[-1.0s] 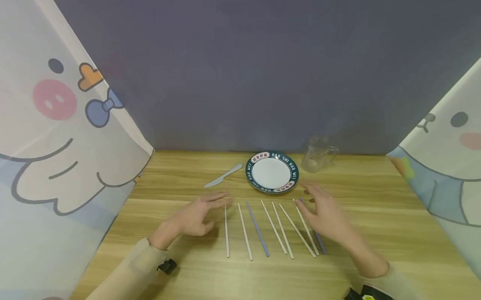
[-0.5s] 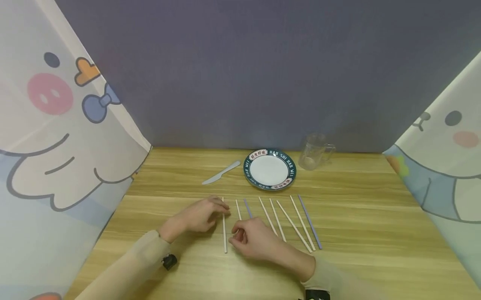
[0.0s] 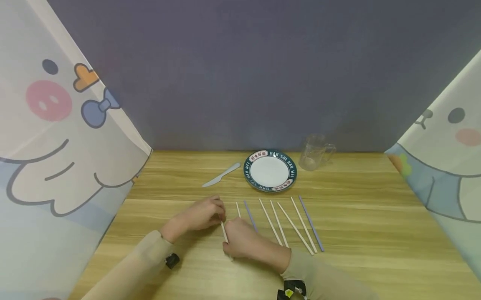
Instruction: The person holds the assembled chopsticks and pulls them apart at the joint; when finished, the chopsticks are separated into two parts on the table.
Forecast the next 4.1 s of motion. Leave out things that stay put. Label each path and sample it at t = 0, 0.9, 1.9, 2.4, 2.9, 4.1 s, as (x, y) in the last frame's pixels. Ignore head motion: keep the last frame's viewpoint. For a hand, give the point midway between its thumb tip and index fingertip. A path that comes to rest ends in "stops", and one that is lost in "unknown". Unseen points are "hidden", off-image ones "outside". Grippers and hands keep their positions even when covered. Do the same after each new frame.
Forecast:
white chopstick: (225, 232) (257, 195) (266, 196) (268, 195) hidden (217, 196)
white chopstick half: hidden hidden hidden hidden (313, 172) (333, 191)
left hand: (220, 226) (255, 203) (262, 207) (264, 205) unknown
right hand: (227, 250) (265, 205) (277, 208) (278, 206) (310, 185) (338, 197)

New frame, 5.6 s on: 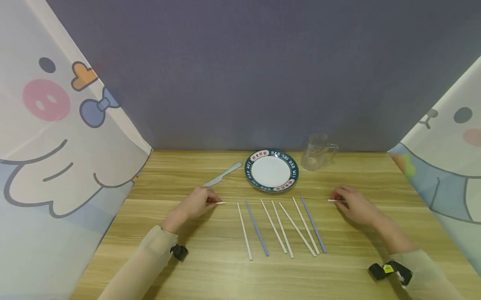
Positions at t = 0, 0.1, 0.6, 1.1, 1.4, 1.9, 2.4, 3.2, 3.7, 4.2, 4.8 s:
white chopstick: (244, 231) (244, 231) (244, 231) (244, 231) (244, 231) (244, 231) (245, 233) (261, 201) (266, 205) (268, 205) (271, 204)
white chopstick half: (336, 201) (337, 201) (346, 202) stops
left hand: (216, 208) (216, 208) (229, 207) (242, 216) (245, 221) (241, 227) (238, 229) (259, 207) (261, 211) stops
right hand: (337, 204) (335, 204) (311, 200) (280, 214) (262, 228) (247, 251) (249, 249) (266, 209) (273, 213) (277, 212) (279, 212)

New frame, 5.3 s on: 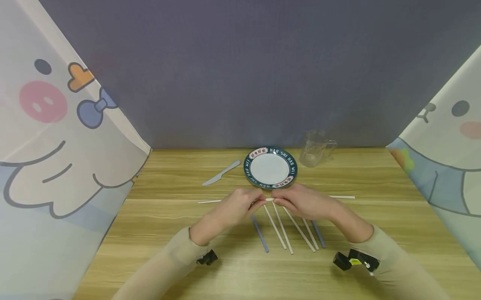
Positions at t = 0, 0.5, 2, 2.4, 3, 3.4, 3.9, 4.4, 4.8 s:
white chopstick: (270, 200) (270, 200) (266, 196) (254, 193) (221, 199) (220, 204) (218, 203) (209, 205) (209, 205)
white chopstick half: hidden hidden hidden (280, 189) (328, 190) (333, 198) (336, 199) (339, 199) (342, 200)
left hand: (264, 207) (265, 207) (262, 206) (252, 201) (224, 203) (220, 207) (218, 208) (229, 207) (248, 216)
right hand: (280, 207) (281, 208) (274, 202) (287, 192) (329, 194) (338, 204) (339, 204) (321, 204) (292, 218)

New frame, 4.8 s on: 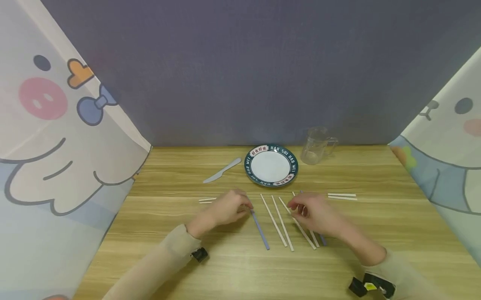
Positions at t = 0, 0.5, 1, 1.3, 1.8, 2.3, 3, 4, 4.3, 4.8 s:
blue chopstick: (259, 225) (258, 225) (257, 226) (258, 224) (264, 206) (265, 204) (236, 204) (221, 210) stops
blue chopstick half: hidden hidden hidden hidden hidden hidden (304, 200) (335, 204) stops
left hand: (249, 214) (254, 222) (252, 222) (251, 223) (256, 209) (258, 208) (242, 210) (223, 215) (220, 214) (219, 212)
right hand: (293, 216) (263, 233) (259, 237) (263, 234) (272, 213) (275, 210) (305, 203) (342, 210) (341, 211) (342, 207)

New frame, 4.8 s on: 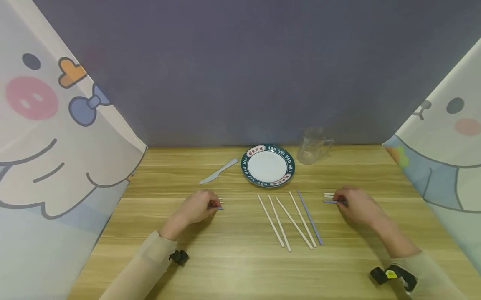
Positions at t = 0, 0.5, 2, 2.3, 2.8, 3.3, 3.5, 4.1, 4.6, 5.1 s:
white chopstick: (271, 220) (271, 220) (270, 192) (272, 190) (273, 188) (264, 185) (238, 180) (224, 191) (218, 201) (220, 212)
blue chopstick half: (334, 203) (349, 205) stops
white chopstick half: hidden hidden hidden hidden hidden hidden (315, 168) (333, 182) (336, 194) (332, 203)
left hand: (216, 213) (243, 211) (270, 198) (272, 195) (271, 195) (261, 192) (244, 187) (225, 195) (217, 207) (214, 217)
right hand: (339, 207) (309, 208) (281, 200) (278, 196) (276, 195) unknown

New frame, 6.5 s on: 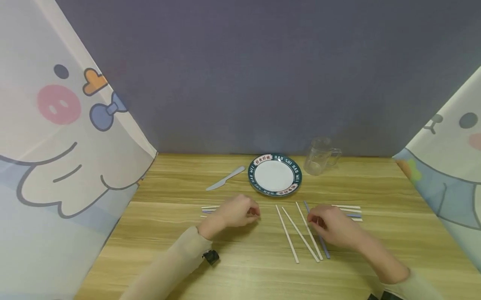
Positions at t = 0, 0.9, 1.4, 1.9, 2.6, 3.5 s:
white chopstick: (287, 234) (287, 235) (284, 234) (281, 206) stops
left hand: (257, 222) (282, 230) (278, 231) (280, 210) stops
right hand: (312, 228) (290, 247) (291, 246) (290, 213) (286, 214) (284, 211)

